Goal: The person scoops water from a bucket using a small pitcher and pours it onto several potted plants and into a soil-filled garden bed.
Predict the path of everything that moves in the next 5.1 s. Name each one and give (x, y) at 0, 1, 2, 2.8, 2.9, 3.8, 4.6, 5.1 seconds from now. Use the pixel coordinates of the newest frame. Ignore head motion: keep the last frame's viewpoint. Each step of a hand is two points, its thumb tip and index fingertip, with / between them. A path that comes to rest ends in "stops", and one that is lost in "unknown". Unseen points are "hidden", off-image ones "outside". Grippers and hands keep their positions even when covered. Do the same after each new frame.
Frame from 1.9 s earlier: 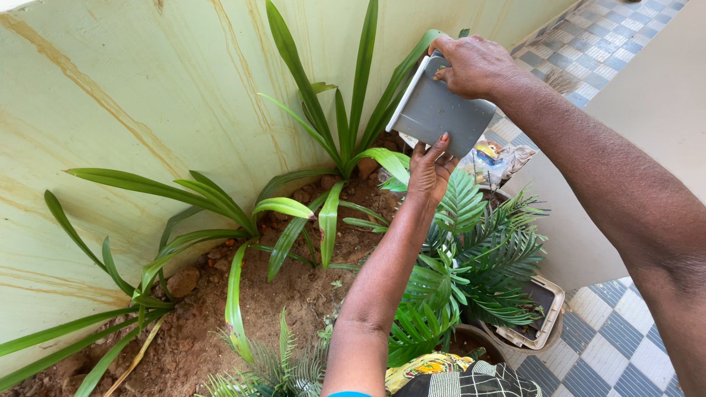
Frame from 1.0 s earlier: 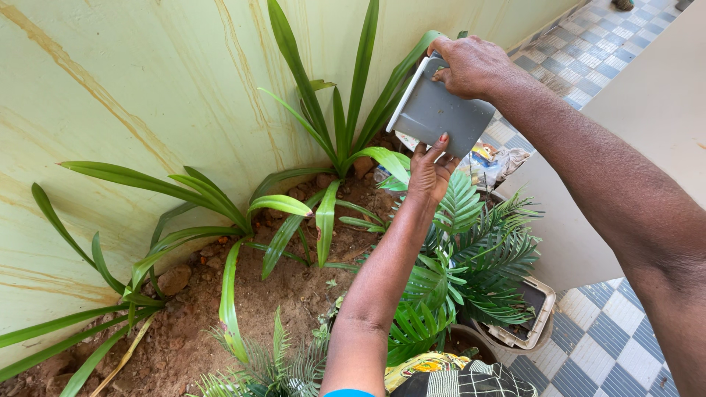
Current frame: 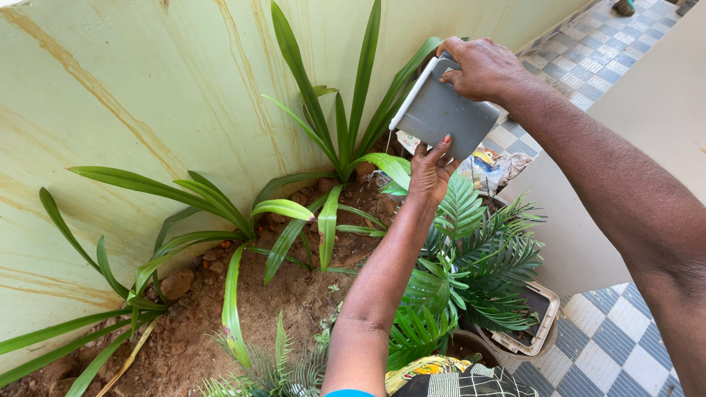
left hand: (446, 140)/(436, 129) (434, 141)/(419, 128) (429, 138)/(418, 127) (428, 141)/(413, 128) (429, 141)/(415, 129) (428, 144)/(417, 132) stops
right hand: (445, 79)/(445, 52) (446, 94)/(446, 68) (436, 93)/(433, 66) (440, 94)/(437, 68) (439, 93)/(435, 68) (435, 98)/(429, 71) (444, 99)/(442, 73) (441, 100)/(435, 73)

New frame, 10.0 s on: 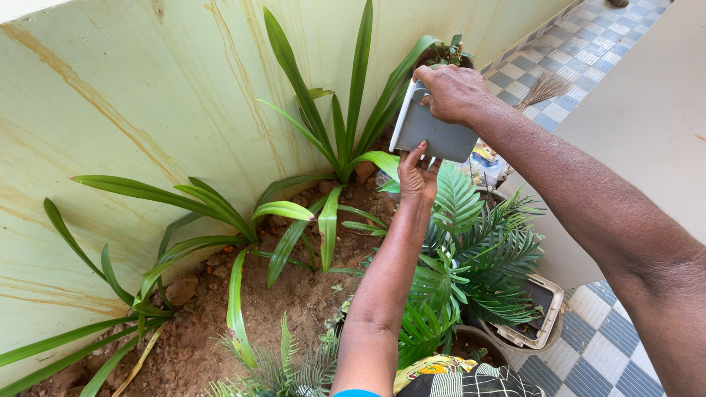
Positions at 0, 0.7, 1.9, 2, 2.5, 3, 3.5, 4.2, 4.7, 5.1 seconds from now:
left hand: (422, 145)/(415, 135) (426, 146)/(417, 136) (423, 147)/(417, 137) (423, 146)/(417, 137) (424, 145)/(417, 136) (424, 147)/(416, 136) (424, 148)/(416, 137) (418, 143)/(418, 137) (415, 133)/(418, 128) (416, 130)/(419, 126)
right hand: (425, 104)/(418, 78) (434, 103)/(430, 76) (429, 105)/(423, 78) (427, 104)/(422, 78) (427, 104)/(420, 77) (425, 105)/(417, 78) (428, 105)/(420, 79) (429, 102)/(420, 75) (419, 95)/(408, 71) (421, 93)/(409, 67)

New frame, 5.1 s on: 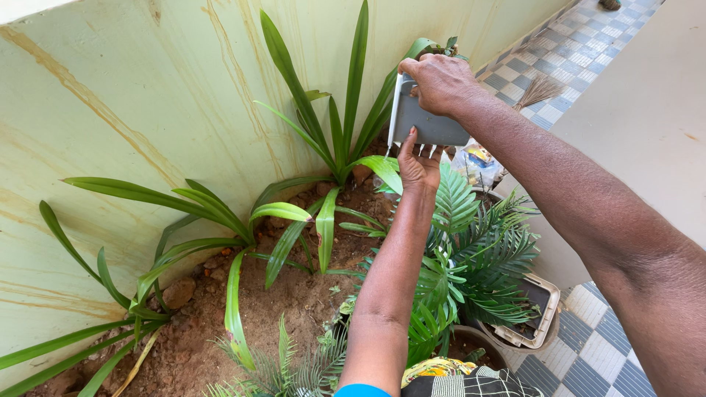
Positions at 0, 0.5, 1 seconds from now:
right hand: (416, 95)/(404, 69) (416, 96)/(399, 72) (402, 108)/(387, 89)

